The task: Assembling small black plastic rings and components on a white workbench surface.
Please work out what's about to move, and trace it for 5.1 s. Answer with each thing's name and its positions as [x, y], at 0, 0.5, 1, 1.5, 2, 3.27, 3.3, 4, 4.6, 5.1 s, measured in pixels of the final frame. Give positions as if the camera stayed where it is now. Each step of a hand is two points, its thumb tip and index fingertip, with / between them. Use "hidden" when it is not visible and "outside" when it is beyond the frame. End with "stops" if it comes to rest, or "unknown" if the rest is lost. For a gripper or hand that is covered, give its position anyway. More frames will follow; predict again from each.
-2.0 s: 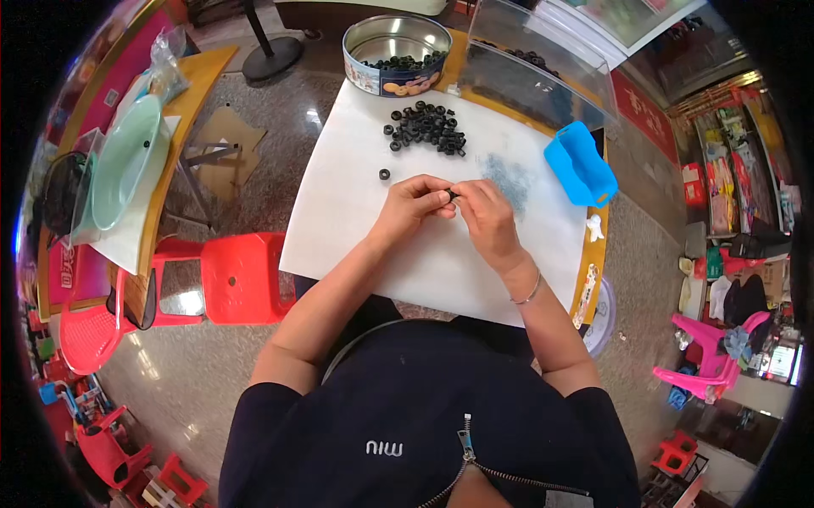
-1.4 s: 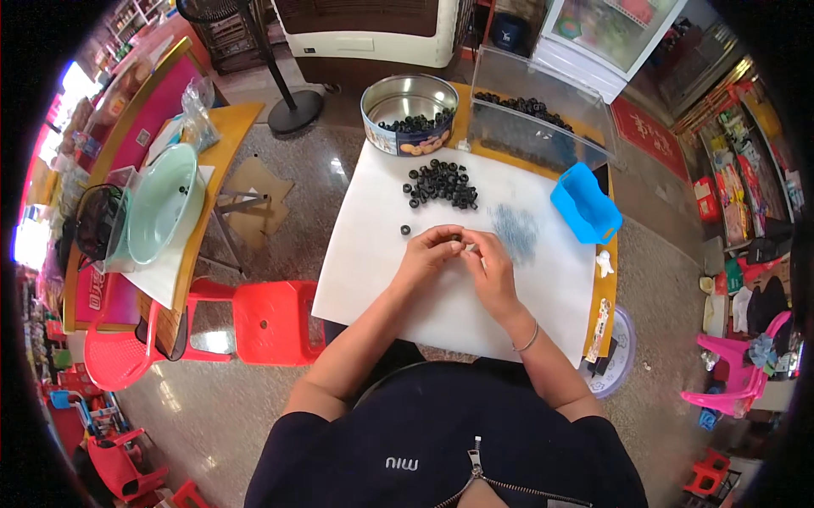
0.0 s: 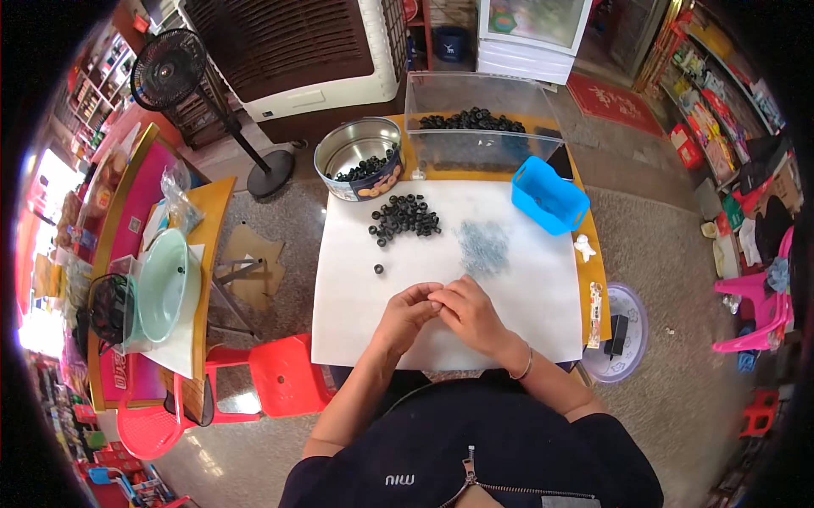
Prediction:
small black plastic peg: hidden hidden [457, 311] [459, 309] [460, 309] [449, 324] [449, 325] hidden hidden hidden
left hand: [436, 302]/[441, 289] [435, 308]/[441, 298] [442, 311]/[448, 300] [443, 311]/[450, 302] [444, 312]/[451, 302] [441, 317]/[449, 312] [442, 318]/[451, 315] [453, 329]/[456, 320] [455, 339]/[465, 347] [454, 316]/[464, 321]
right hand: [442, 308]/[435, 299] [448, 315]/[443, 304] [464, 315]/[458, 305] [470, 311]/[460, 302] [466, 312]/[460, 302] [461, 324]/[450, 315] [462, 326]/[450, 317] [458, 333]/[456, 329] [458, 345]/[463, 333] [453, 321]/[444, 308]

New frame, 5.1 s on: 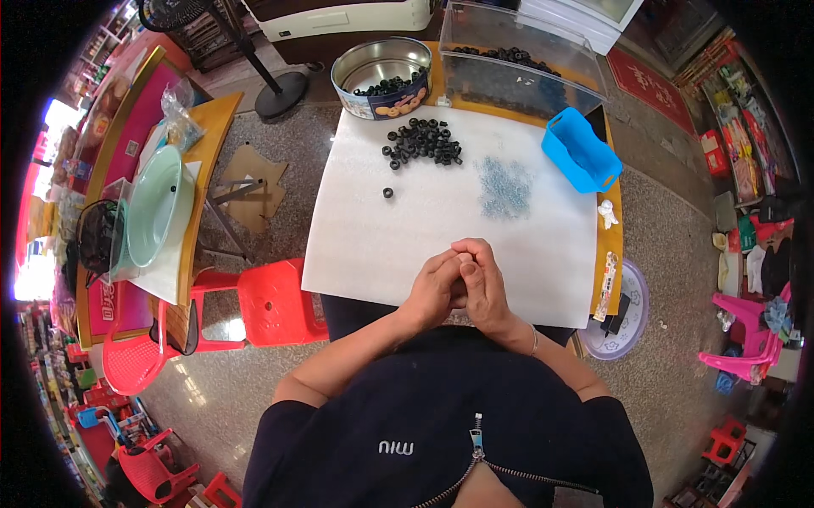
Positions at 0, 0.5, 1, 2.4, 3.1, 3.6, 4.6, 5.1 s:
black plastic ring: hidden [460, 254] hidden [452, 241] [440, 197] [438, 196] [444, 201] [448, 201]
small black plastic peg: hidden [465, 254] [470, 303] hidden hidden hidden hidden hidden
small black plastic peg: hidden hidden hidden hidden [463, 160] [456, 192] [448, 199] [448, 202]
left hand: [465, 256]/[475, 263] [453, 243]/[473, 250] [453, 252]/[465, 245] [448, 241]/[459, 234] [432, 197]/[443, 190] [429, 196]/[441, 187] [438, 201]/[448, 192] [443, 203]/[450, 196]
right hand: [465, 261]/[457, 245] [465, 262]/[462, 243] [470, 258]/[461, 247] [462, 243]/[462, 238] [464, 164]/[465, 160] [457, 196]/[457, 190] [456, 202]/[449, 193] [455, 205]/[451, 197]

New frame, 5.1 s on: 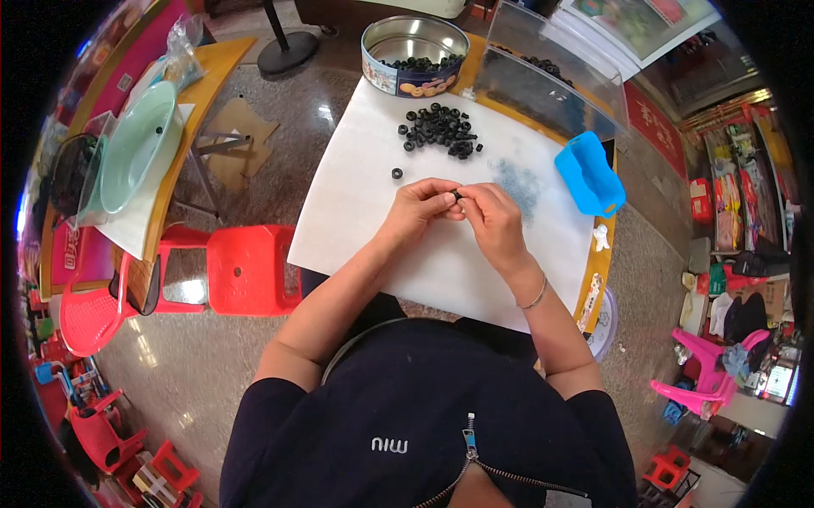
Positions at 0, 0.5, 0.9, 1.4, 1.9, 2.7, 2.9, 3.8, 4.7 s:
black plastic ring: [455, 194] hidden hidden hidden hidden [446, 210] [449, 217] [453, 229] [455, 231]
small black plastic peg: [460, 196] hidden hidden hidden hidden hidden hidden [461, 225] [468, 226]
left hand: [451, 195]/[458, 189] [454, 200]/[459, 198] [453, 203]/[457, 202] [455, 210]/[460, 203] [451, 199]/[460, 197] [437, 198]/[458, 203] [437, 206]/[459, 215] [448, 219]/[465, 218] [446, 224]/[458, 220]
right hand: [466, 201]/[465, 192] [466, 209]/[465, 207] [463, 214]/[466, 211] [462, 217]/[464, 212] [462, 216]/[462, 204] [466, 210]/[460, 196] [462, 219]/[449, 203] [466, 233]/[464, 220] [472, 233]/[469, 222]

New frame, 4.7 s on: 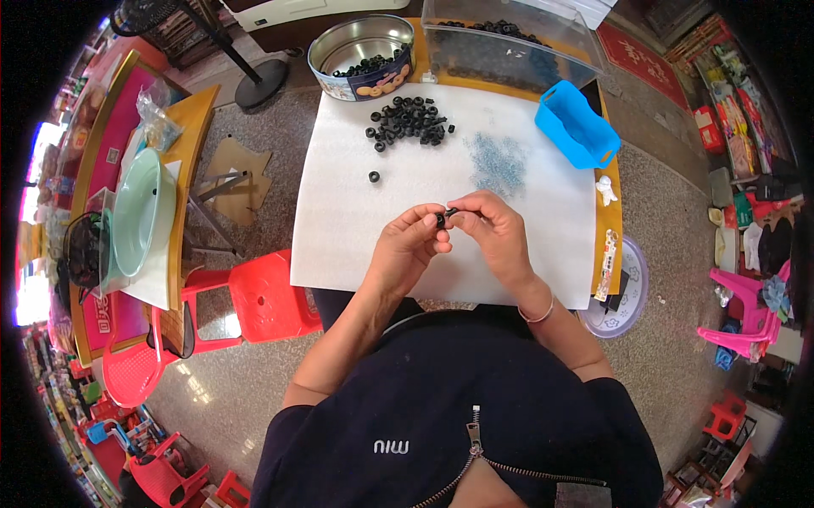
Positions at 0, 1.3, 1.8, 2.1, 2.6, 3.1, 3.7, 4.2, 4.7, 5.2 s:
small black plastic peg: [452, 212] [460, 218] [451, 226] [448, 231] [447, 232] [447, 234] hidden hidden hidden hidden
left hand: [429, 216]/[442, 208] [432, 220]/[444, 208] [435, 224]/[444, 213] [434, 226]/[441, 216] [437, 229]/[440, 216] [429, 229]/[441, 217] [447, 239]/[453, 230] [433, 225]/[449, 222] [433, 221]/[456, 224] [425, 218]/[448, 236]
right hand: [457, 218]/[451, 208] [467, 224]/[462, 213] [463, 230]/[456, 219] [459, 233]/[453, 224] [455, 234]/[452, 225] [457, 234]/[451, 227] [452, 243]/[448, 234] [450, 226]/[443, 206] [444, 228]/[425, 227] [450, 234]/[439, 219]

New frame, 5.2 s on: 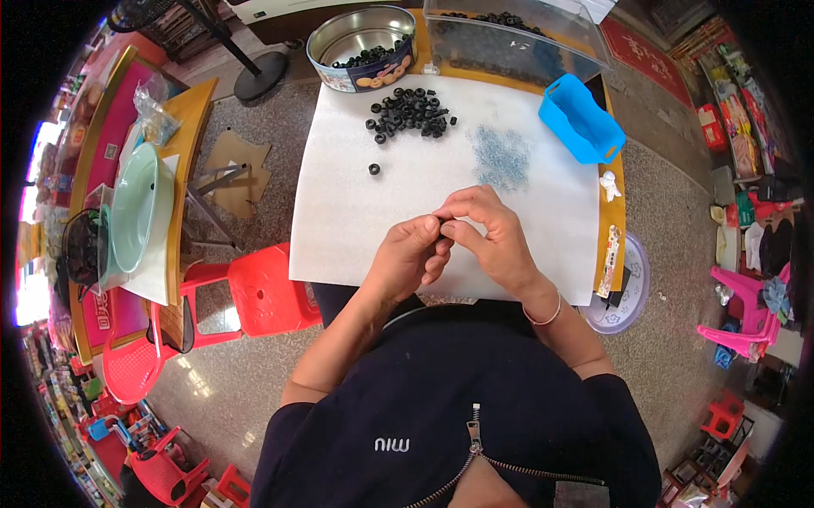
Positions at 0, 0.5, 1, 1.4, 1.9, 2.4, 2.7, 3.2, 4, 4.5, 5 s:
small black plastic peg: hidden [452, 215] [464, 213] [458, 222] [455, 225] [451, 232] [452, 227] hidden hidden hidden hidden
left hand: [427, 212]/[449, 231] [433, 220]/[455, 219] [439, 225]/[450, 211] [441, 229]/[449, 213] [439, 227]/[448, 214] [441, 232]/[448, 218] [438, 228]/[448, 211] [443, 227]/[452, 216] [441, 221]/[454, 221] [446, 220]/[456, 225] [451, 217]/[462, 213]
right hand: [452, 228]/[440, 213] [461, 216]/[453, 211] [471, 216]/[461, 206] [465, 226]/[457, 212] [472, 227]/[460, 216] [465, 235]/[459, 225] [462, 230]/[456, 219] [451, 234]/[454, 231] [440, 226]/[434, 211] [436, 219]/[428, 210] [442, 198]/[430, 210]

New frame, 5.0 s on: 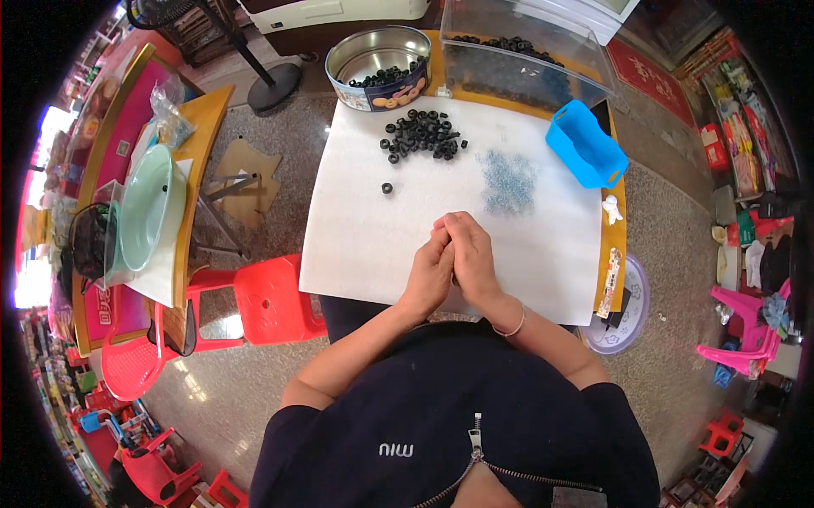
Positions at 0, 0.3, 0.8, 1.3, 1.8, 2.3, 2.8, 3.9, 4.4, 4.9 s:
black plastic ring: hidden hidden hidden hidden [438, 130] [434, 179] [424, 179] [430, 184] [446, 185] [451, 186]
tiny clear blue plastic piece: hidden hidden hidden hidden hidden hidden hidden [525, 213] [450, 186] hidden
left hand: [459, 238]/[470, 234] [455, 239]/[466, 235] [444, 210]/[464, 211] [440, 181]/[456, 180] [439, 177]/[456, 176] [425, 169]/[442, 168] [409, 167]/[429, 175] [418, 171]/[435, 172] [438, 181]/[452, 176] [442, 182]/[457, 179]
right hand: [451, 219]/[439, 230] [454, 220]/[439, 229] [466, 224]/[460, 207] [524, 48]/[526, 37] [438, 133]/[440, 124] [440, 187]/[434, 170] [561, 212]/[562, 206] [529, 217]/[528, 213] [455, 186]/[453, 182] [475, 163]/[479, 162]

